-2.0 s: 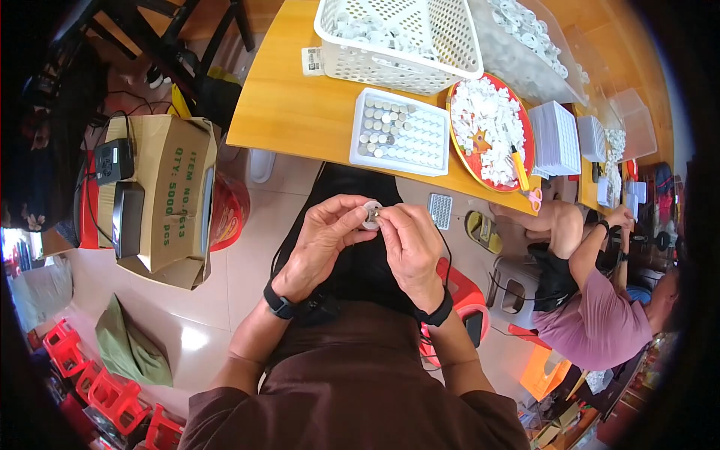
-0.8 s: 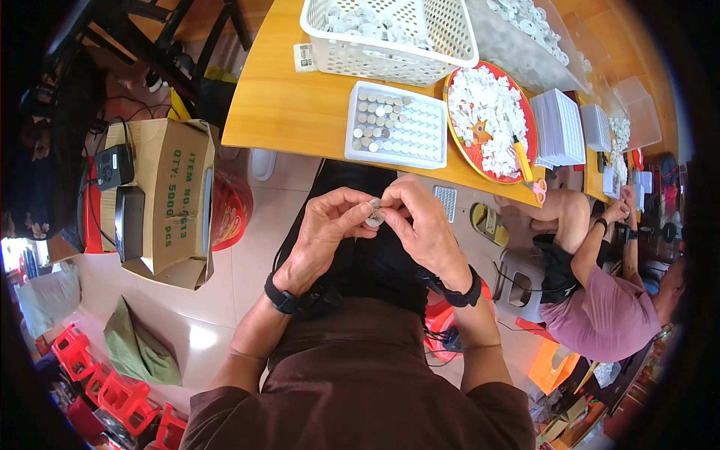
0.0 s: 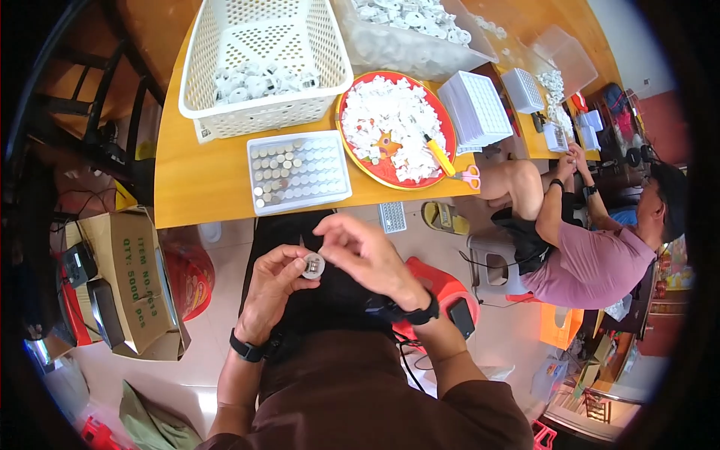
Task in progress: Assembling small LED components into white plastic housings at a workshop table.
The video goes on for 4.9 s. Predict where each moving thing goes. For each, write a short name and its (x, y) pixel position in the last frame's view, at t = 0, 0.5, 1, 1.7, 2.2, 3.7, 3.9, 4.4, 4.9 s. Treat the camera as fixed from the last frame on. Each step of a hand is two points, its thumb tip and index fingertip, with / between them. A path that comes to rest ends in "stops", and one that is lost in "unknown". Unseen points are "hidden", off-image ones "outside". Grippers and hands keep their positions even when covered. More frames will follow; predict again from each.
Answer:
small white plastic cover: hidden (397, 158) (354, 226) (304, 270) (306, 265) (311, 263) stops
left hand: (300, 257)/(309, 255) (302, 263)/(311, 259) (295, 256)/(307, 251) (295, 262)/(303, 251) (304, 262)/(309, 251) (300, 265)/(305, 247) (301, 269)/(308, 249) stops
right hand: (324, 247)/(324, 233) (403, 161)/(400, 149) (362, 221)/(354, 215) (312, 266)/(312, 259) (314, 265)/(311, 257) (315, 260)/(315, 251) stops

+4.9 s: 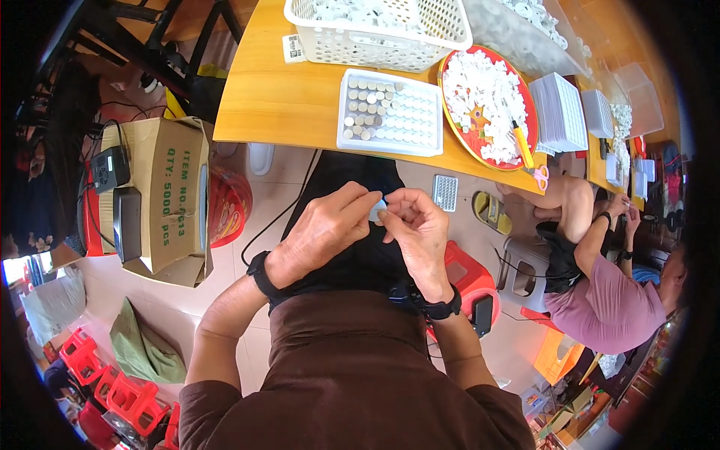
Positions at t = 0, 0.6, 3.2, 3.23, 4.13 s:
left hand: (360, 218)/(375, 194) (361, 207)/(366, 197) (185, 346)/(259, 316) (202, 321)/(273, 288) (331, 232)/(349, 229)
right hand: (380, 212)/(386, 199) (378, 214)/(383, 203) (496, 95)/(494, 89) (499, 86)/(496, 80) (392, 46)/(388, 40)

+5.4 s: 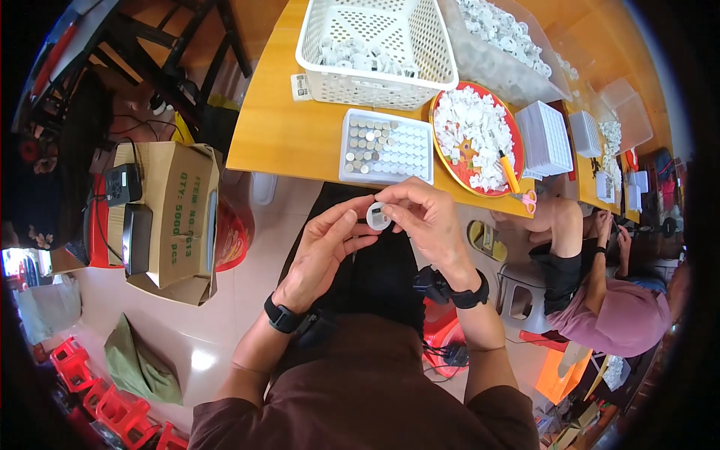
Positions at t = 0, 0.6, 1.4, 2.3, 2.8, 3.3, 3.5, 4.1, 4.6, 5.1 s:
round white plastic LED housing: (378, 216) (367, 234) (357, 227) (364, 234) stops
left hand: (349, 212)/(368, 197) (352, 228)/(373, 220) (342, 222)/(362, 212) (353, 229)/(366, 219) (348, 226)/(366, 218) (345, 227)/(362, 217) unknown
right hand: (385, 208)/(380, 198) (396, 176)/(396, 169) (388, 193)/(387, 189) (376, 238)/(373, 230) (391, 173)/(392, 166) (379, 161)/(380, 156) (384, 177)/(384, 173) (379, 237)/(373, 224) stops

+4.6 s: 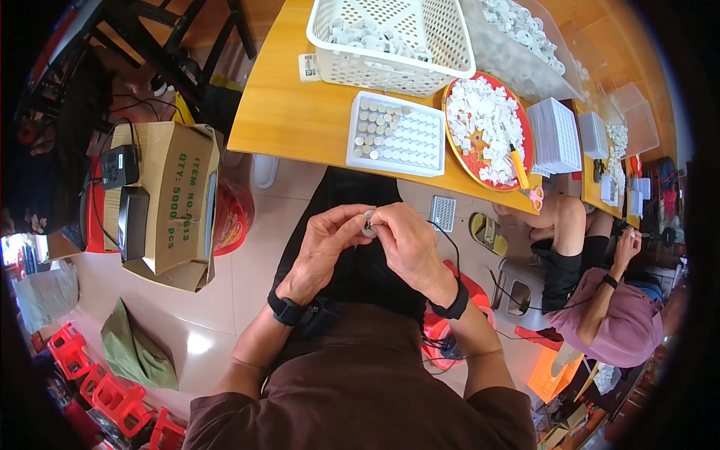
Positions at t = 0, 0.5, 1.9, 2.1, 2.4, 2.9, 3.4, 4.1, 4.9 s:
round white plastic LED housing: (369, 223) (371, 219) (376, 230) (375, 227) (374, 229) (385, 232) stops
small white plastic cover: hidden hidden hidden hidden hidden hidden hidden (477, 143) (391, 235)
left hand: (362, 218)/(372, 209) (361, 214)/(370, 208) (370, 225)/(377, 223) stops
right hand: (380, 226)/(378, 216) (382, 223)/(383, 215) (376, 229)/(383, 223) (378, 223)/(384, 215) (373, 228)/(378, 217) (466, 166)/(467, 163) (466, 149)/(468, 142) (483, 150)/(484, 146) (394, 237)/(394, 228)

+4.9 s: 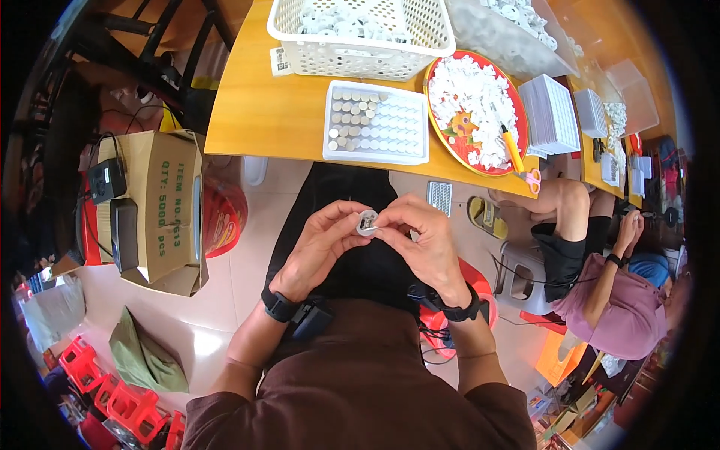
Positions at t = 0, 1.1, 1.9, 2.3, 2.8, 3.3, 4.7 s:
small white plastic cover: (376, 229) (366, 231) (367, 231) (368, 234) (367, 225) (368, 224) (360, 230)
left hand: (354, 214)/(368, 209) (355, 219)/(368, 212) (357, 220)/(369, 215) (359, 221)/(373, 217) (365, 224)/(372, 215) (367, 221)/(372, 213) (362, 226)/(362, 222)
right hand: (379, 231)/(378, 223) (378, 225)/(379, 220) (379, 230)/(378, 223) (381, 232)/(380, 226) (381, 228)/(378, 219) (374, 225)/(376, 218) (364, 225)/(368, 224)

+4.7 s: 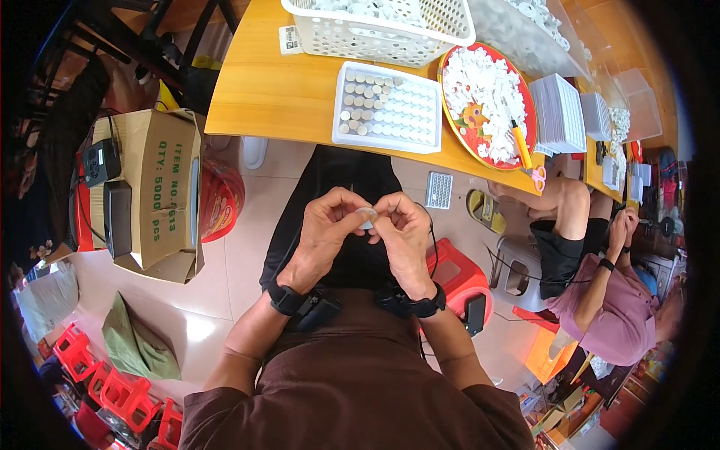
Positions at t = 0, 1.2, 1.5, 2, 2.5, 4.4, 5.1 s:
round white plastic LED housing: (366, 217) (387, 204) (394, 203) (389, 201) (383, 190) hidden hidden
small white plastic cover: (366, 217) (387, 204) (394, 203) (389, 201) hidden hidden hidden
round white plastic LED housing: hidden hidden hidden hidden hidden (400, 10) (380, 184)
left hand: (368, 214)/(369, 210) (378, 212)/(387, 188) (387, 218)/(393, 188) (374, 209)/(386, 181) (372, 201)/(379, 184) (362, 227)/(375, 217) (356, 193)/(365, 163)
right hand: (370, 212)/(374, 211) (392, 208)/(391, 191) (396, 209)/(396, 191) (391, 207)/(395, 189) (386, 206)/(395, 204) (406, 10)/(405, 8) (393, 179)/(390, 168)

